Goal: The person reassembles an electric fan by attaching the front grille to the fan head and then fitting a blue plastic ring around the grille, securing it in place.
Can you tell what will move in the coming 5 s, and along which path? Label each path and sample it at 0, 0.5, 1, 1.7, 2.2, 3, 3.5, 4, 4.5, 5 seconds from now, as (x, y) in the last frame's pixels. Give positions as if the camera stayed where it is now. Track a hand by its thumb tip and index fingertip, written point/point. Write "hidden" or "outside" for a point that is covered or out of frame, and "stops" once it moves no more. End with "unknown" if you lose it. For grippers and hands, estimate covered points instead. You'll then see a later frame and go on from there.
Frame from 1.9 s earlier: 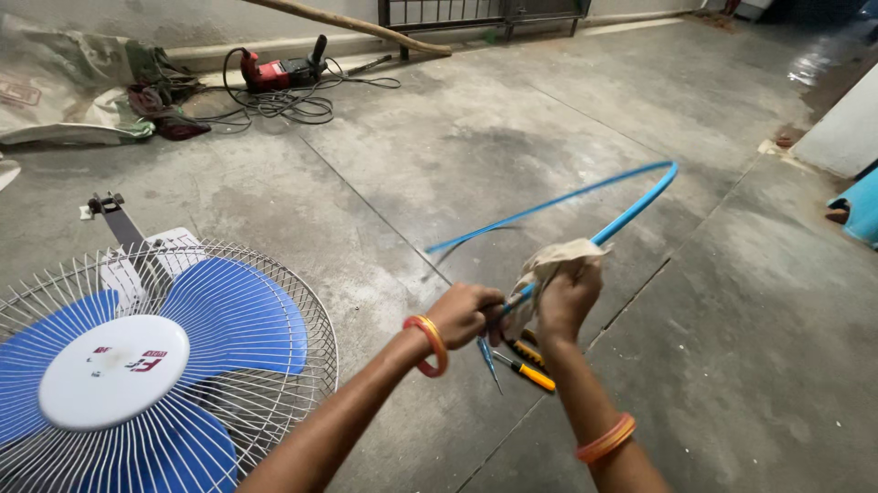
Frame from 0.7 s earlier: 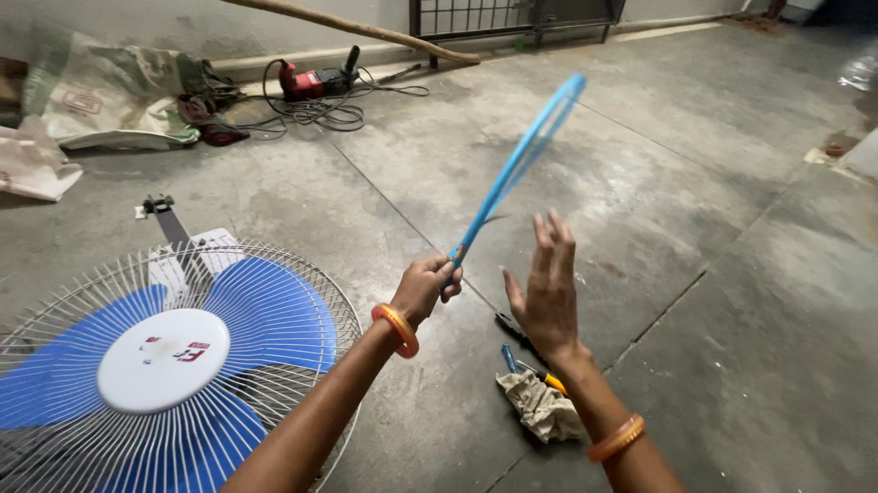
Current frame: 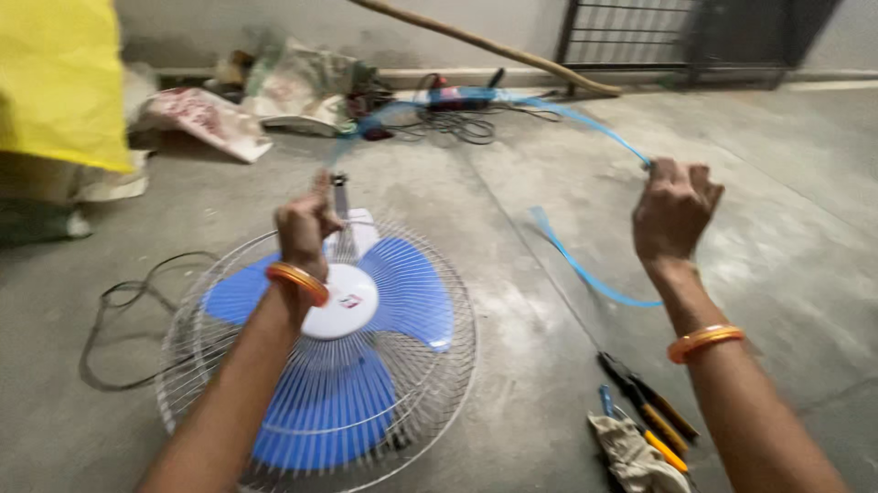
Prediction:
blue plastic ring: (549, 107) (416, 109) (357, 178) (332, 182) (324, 219) (327, 222) stops
left hand: (321, 174)/(328, 210) (102, 241)/(116, 270) (95, 340)/(98, 364) (254, 210)/(261, 198) (233, 239)/(237, 234) (239, 248)/(235, 243) (236, 257)/(235, 253) (234, 263)/(231, 260) (211, 282)/(205, 279) (176, 335)/(169, 329)
right hand: (655, 175)/(650, 172) (529, 187)/(524, 172) (471, 218)/(459, 205) (399, 192)/(389, 184) (397, 222)/(393, 218) (400, 226)/(402, 232) (405, 234)/(405, 243) (432, 254)/(431, 272) (463, 279)/(452, 289) (474, 306)/(464, 297)

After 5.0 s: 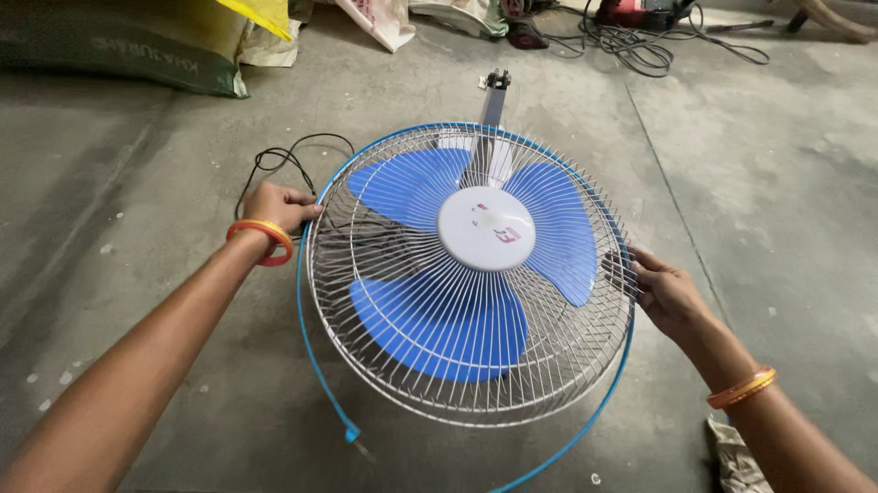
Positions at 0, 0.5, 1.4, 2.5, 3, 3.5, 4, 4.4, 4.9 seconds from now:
left hand: (319, 210)/(312, 203) (311, 228)/(309, 221) (304, 232)/(309, 222) (308, 255)/(302, 226) (305, 250)/(305, 228) (296, 250)/(293, 234) (292, 244)/(289, 228) (297, 249)/(291, 232) (299, 253)/(295, 236)
right hand: (634, 263)/(620, 248) (633, 301)/(627, 277) (632, 276)/(621, 275) (636, 282)/(629, 262) (628, 292)/(628, 266) (628, 293)/(624, 265) (630, 290)/(624, 267) stops

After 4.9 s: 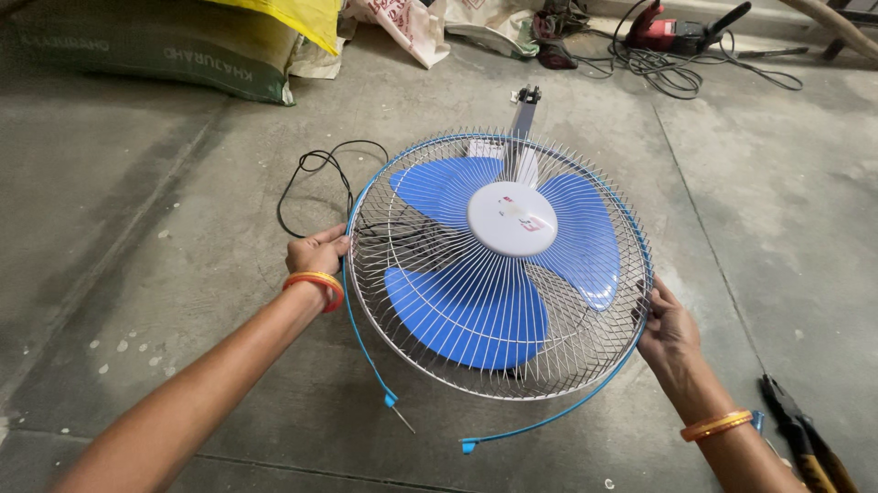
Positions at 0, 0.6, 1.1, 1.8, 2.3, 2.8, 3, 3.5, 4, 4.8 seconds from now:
blue plastic ring: (513, 137) (511, 137) (506, 135) (501, 136) (502, 147) (509, 150) (508, 148) (493, 181) (495, 173) (492, 196)
left hand: (348, 239)/(345, 224) (347, 240)/(342, 224) (346, 239)/(340, 225) (349, 269)/(343, 255) (354, 305)/(352, 290) (363, 308)/(359, 295) (365, 306)/(360, 291) (361, 316)/(349, 305) (380, 331)/(367, 330) (409, 355)/(395, 345)
right hand: (653, 289)/(647, 271) (654, 288)/(645, 272) (651, 296)/(645, 277) (638, 323)/(630, 304) (591, 372)/(580, 362) (536, 403)/(546, 377) (531, 395)/(540, 374) (532, 380)/(529, 367) (533, 388)/(521, 380) (526, 406)/(536, 391)

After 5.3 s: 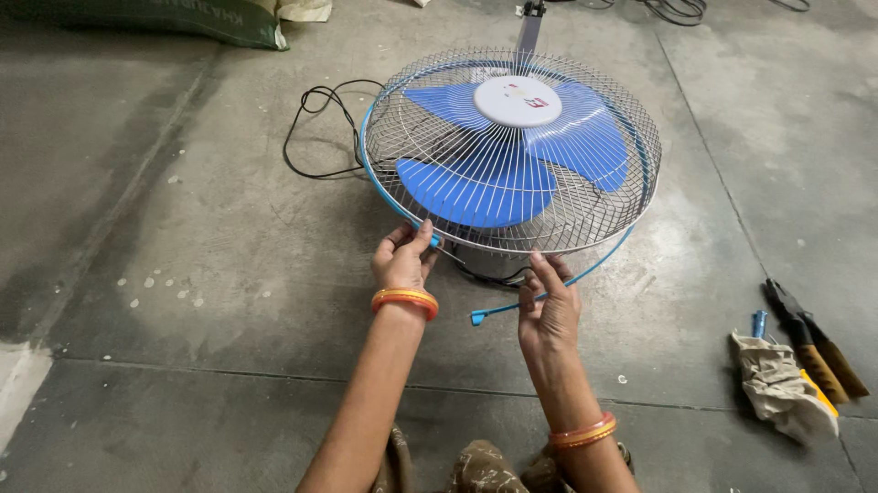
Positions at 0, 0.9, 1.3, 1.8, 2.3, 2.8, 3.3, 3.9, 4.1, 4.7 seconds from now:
blue plastic ring: (513, 64) (515, 64) (553, 64) (522, 34) (508, 31) (514, 42) (517, 39) (514, 40) (515, 40) (521, 47)
left hand: (428, 225)/(414, 223) (437, 227)/(422, 231) (435, 225)/(418, 229) (423, 229)/(409, 230) (402, 231)/(392, 230) (362, 256)/(336, 230) (365, 182)/(362, 170) (374, 172)/(358, 152) (374, 172)/(363, 153) (373, 145)/(372, 156)
right hand: (536, 258)/(551, 256) (563, 271)/(561, 261) (618, 265)/(622, 252) (633, 271)/(627, 262) (638, 269)/(632, 257) (640, 259)/(662, 245) (667, 180)/(653, 180) (662, 178)/(655, 165) stops

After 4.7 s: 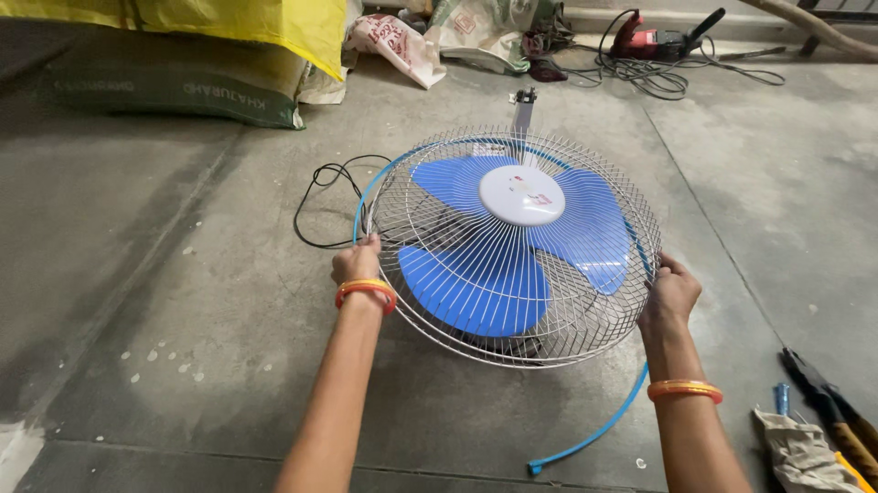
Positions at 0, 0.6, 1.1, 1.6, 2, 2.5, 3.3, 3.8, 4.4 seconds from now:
left hand: (376, 233)/(374, 242) (367, 256)/(365, 248) stops
right hand: (664, 267)/(653, 250) (658, 268)/(651, 250) (665, 261)/(649, 249) (680, 251)/(647, 241) (663, 248)/(646, 242) stops

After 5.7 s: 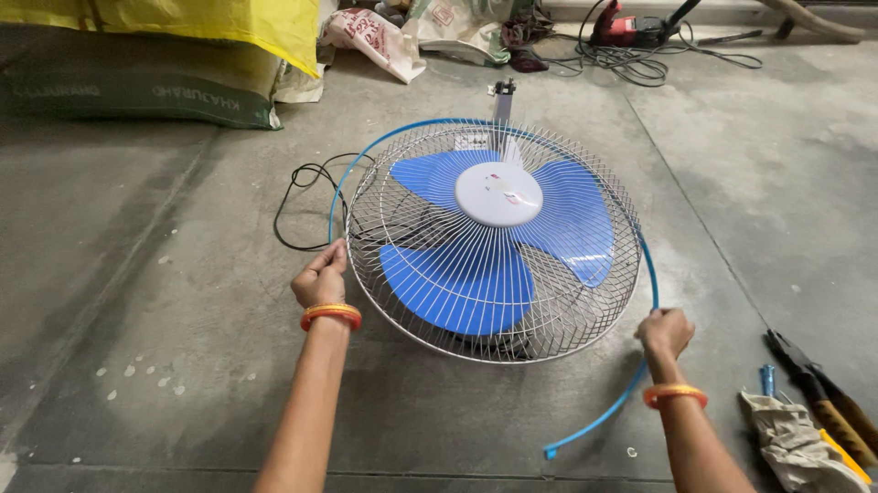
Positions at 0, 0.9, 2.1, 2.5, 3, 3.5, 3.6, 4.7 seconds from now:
left hand: (342, 247)/(335, 240) (279, 290)/(272, 267) (278, 308)/(273, 283) (288, 304)/(281, 280) (285, 305)/(278, 281) (284, 310)/(278, 285) (284, 312)/(278, 287) (387, 325)/(370, 305)
right hand: (656, 312)/(658, 315) (669, 279)/(670, 277) (664, 286)/(666, 285) (664, 289)/(664, 290) (664, 290)/(665, 290) (667, 295)/(667, 294) (666, 297)/(667, 296) (630, 309)/(630, 303)

